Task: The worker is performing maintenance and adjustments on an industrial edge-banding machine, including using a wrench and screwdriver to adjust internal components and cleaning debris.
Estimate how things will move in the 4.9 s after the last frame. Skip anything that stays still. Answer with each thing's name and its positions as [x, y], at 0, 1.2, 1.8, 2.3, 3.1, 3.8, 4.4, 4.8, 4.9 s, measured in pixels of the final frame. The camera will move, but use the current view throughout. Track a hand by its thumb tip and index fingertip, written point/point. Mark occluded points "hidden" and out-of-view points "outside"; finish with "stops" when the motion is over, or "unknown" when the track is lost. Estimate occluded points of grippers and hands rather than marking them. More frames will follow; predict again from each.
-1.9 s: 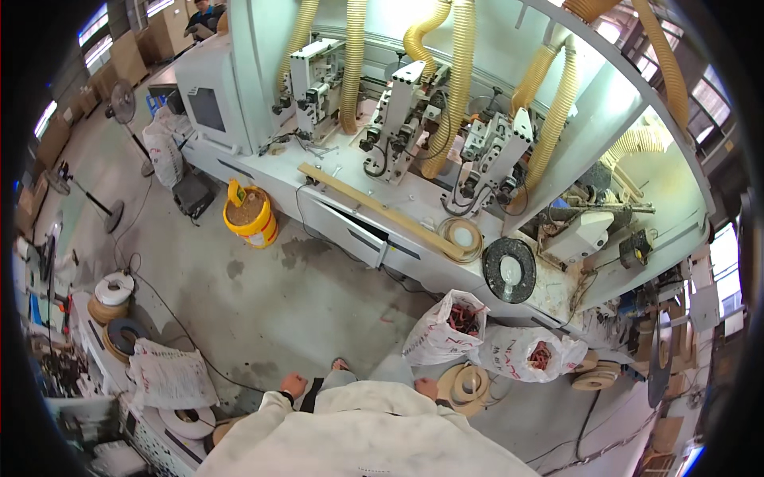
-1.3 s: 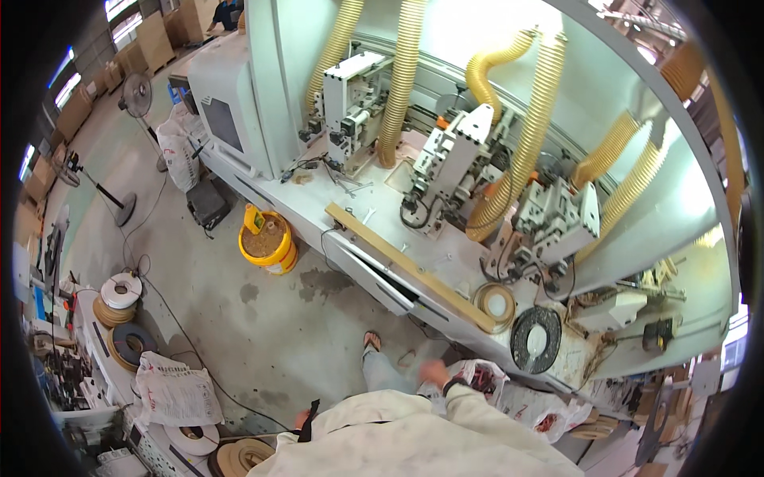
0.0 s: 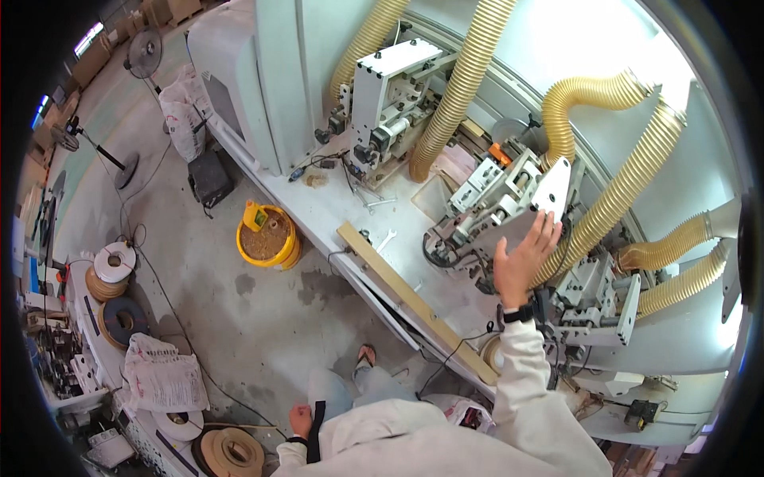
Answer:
left hand: [308, 405]/[307, 405] [480, 246]/[474, 260] [480, 244]/[473, 259] [440, 186]/[437, 191] [480, 173]/[478, 175] [476, 174]/[475, 177] [464, 185]/[463, 188] [477, 172]/[478, 172] [480, 171]/[480, 172]
right hand: [510, 240]/[546, 213] [509, 243]/[547, 210] [509, 242]/[547, 209] [537, 216]/[553, 210] [544, 195]/[557, 189] stops

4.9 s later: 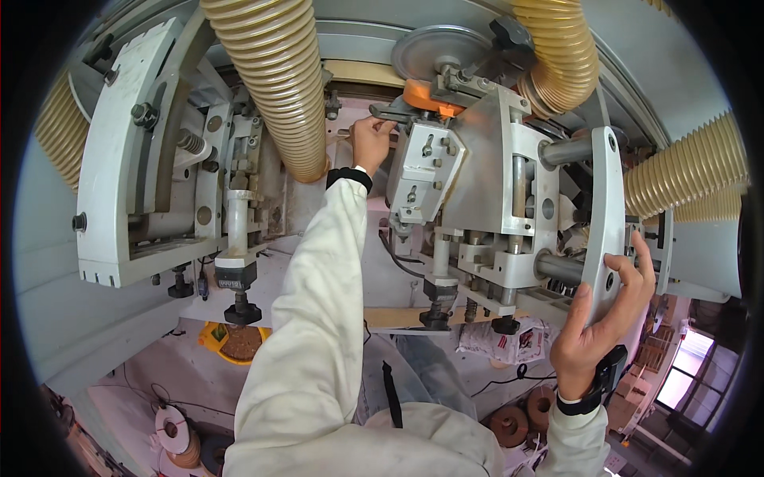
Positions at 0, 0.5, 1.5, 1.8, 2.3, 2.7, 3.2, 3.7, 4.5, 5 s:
left hand: [396, 121]/[398, 121] [400, 127]/[400, 123] [400, 123]/[400, 123] [402, 131]/[404, 129] [400, 125]/[399, 125] [398, 122]/[397, 119] [404, 123]/[405, 122] [370, 129]/[373, 146] unknown
right hand: [592, 284]/[613, 256] [593, 284]/[617, 258] [594, 283]/[615, 254] [594, 281]/[615, 254] [591, 284]/[612, 257] [594, 280]/[613, 253] [593, 287]/[615, 259] [590, 280]/[614, 253] [587, 346]/[603, 336] [497, 344]/[498, 336]

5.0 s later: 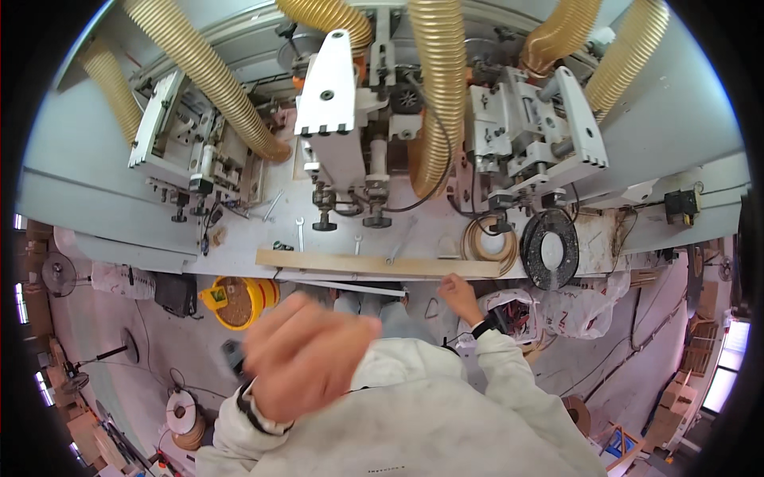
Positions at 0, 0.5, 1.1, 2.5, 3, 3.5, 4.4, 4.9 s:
left hand: [362, 331]/[364, 328] [279, 390]/[276, 389] [311, 318]/[311, 321] [298, 355]/[299, 348] [301, 364]/[300, 356] [299, 374]/[298, 368] [306, 374]/[304, 368] [306, 373]/[304, 367]
right hand: [440, 289]/[444, 283] [461, 332]/[461, 338] [454, 298]/[455, 299] [422, 254]/[421, 256] [381, 212]/[378, 209] [376, 212]/[373, 206] [380, 212]/[373, 206] [379, 210]/[373, 212]

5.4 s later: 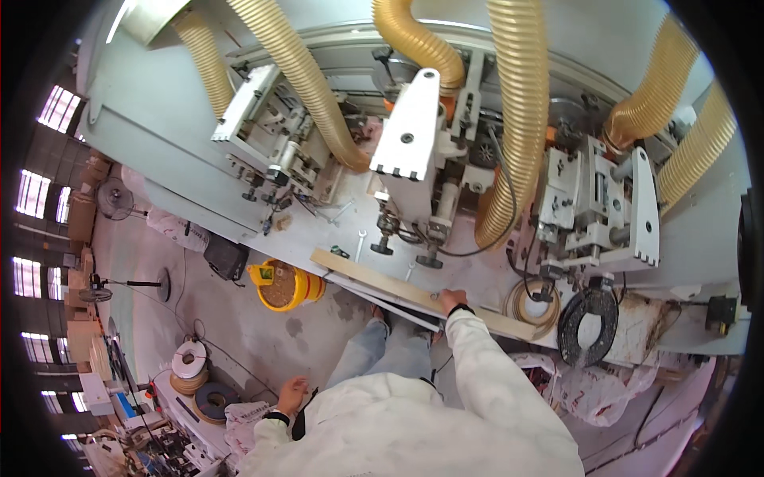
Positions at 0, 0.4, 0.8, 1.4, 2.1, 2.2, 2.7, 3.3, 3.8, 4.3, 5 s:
long wooden strip: [418, 296] [418, 296] [418, 296] [418, 294] [424, 265] [405, 250] stops
large silver combination wrench: [446, 286] [461, 275] [468, 281] [440, 315] [414, 305] [412, 297] [427, 302] [467, 303] [407, 297] stops
left hand: [307, 384]/[308, 379] [293, 394]/[293, 391] [300, 363]/[301, 359] [350, 280]/[359, 260] [369, 243]/[379, 232] [351, 269]/[357, 262] [318, 297]/[319, 294] [299, 308]/[300, 304] [368, 188]/[371, 176] [393, 124]/[386, 96] [390, 125]/[382, 98]
right hand: [445, 292]/[452, 297] [448, 285]/[454, 289] [458, 291]/[456, 296] [427, 334]/[426, 334] [404, 323]/[401, 322] [405, 311]/[402, 310] [429, 301]/[429, 300] [460, 308]/[461, 309] [428, 304]/[429, 303] [396, 348]/[395, 346] [393, 329]/[392, 330]

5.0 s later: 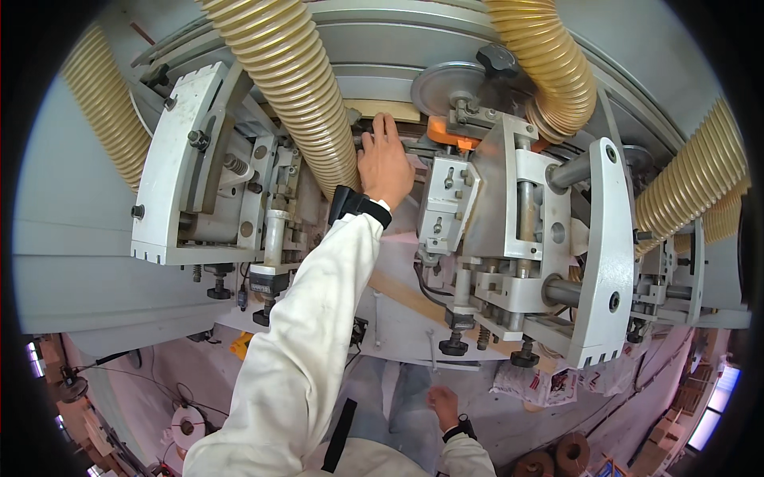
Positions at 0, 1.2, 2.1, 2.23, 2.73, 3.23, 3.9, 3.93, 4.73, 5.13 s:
large silver combination wrench: [433, 358] [429, 352] [431, 357] [435, 363] [456, 392] [445, 407] [516, 423] [518, 423] [503, 397] [397, 318]
left hand: [402, 160]/[387, 118] [383, 371]/[387, 363] [388, 286]/[386, 259] [394, 257]/[387, 220] [416, 173]/[405, 131] [401, 165]/[399, 120] [399, 164]/[403, 136] [399, 164]/[403, 137] [473, 389]/[479, 356] [466, 351]/[469, 340]
right hand: [433, 390]/[430, 390] [428, 370]/[439, 363] [428, 367]/[426, 375] [436, 372]/[432, 380] [458, 400]/[451, 407] [452, 415]/[446, 421] [527, 435]/[522, 437] [533, 436]/[528, 438] [489, 393]/[496, 389] [412, 340]/[422, 336]

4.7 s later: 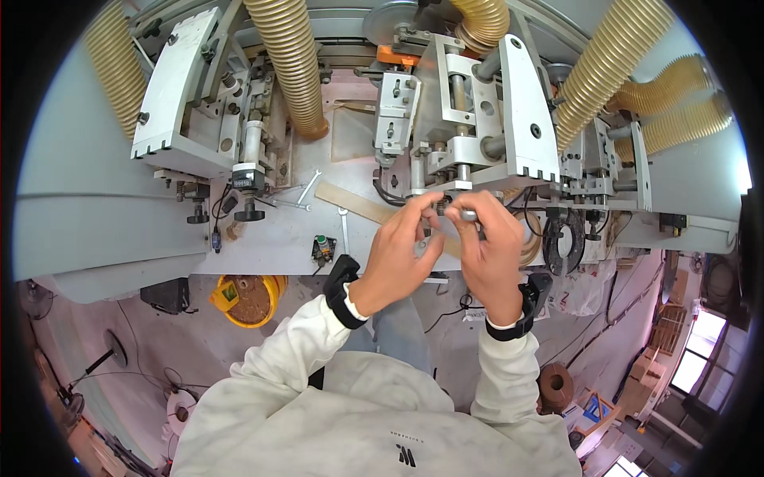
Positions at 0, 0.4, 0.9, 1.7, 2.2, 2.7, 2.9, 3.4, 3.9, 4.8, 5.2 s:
large silver combination wrench: [466, 215] [365, 176] [450, 182] [382, 186] [415, 190] [322, 220] [333, 220] [385, 225] [390, 217] stops
left hand: [440, 238]/[439, 199] [429, 212]/[430, 202] [449, 204]/[452, 194] [442, 206]/[433, 200] [451, 207]/[446, 202] [332, 216]/[340, 232] [341, 213]/[350, 229] [397, 226]/[406, 232] [421, 231]/[416, 230] stops
right hand: [453, 213]/[457, 206] [379, 184]/[387, 179] [450, 190]/[452, 184] [404, 198]/[405, 191] [424, 178]/[452, 143] [395, 224]/[397, 221] [452, 203]/[447, 208] [452, 196]/[438, 202] [450, 198]/[438, 205] [450, 198]/[444, 208] [448, 198]/[452, 209]

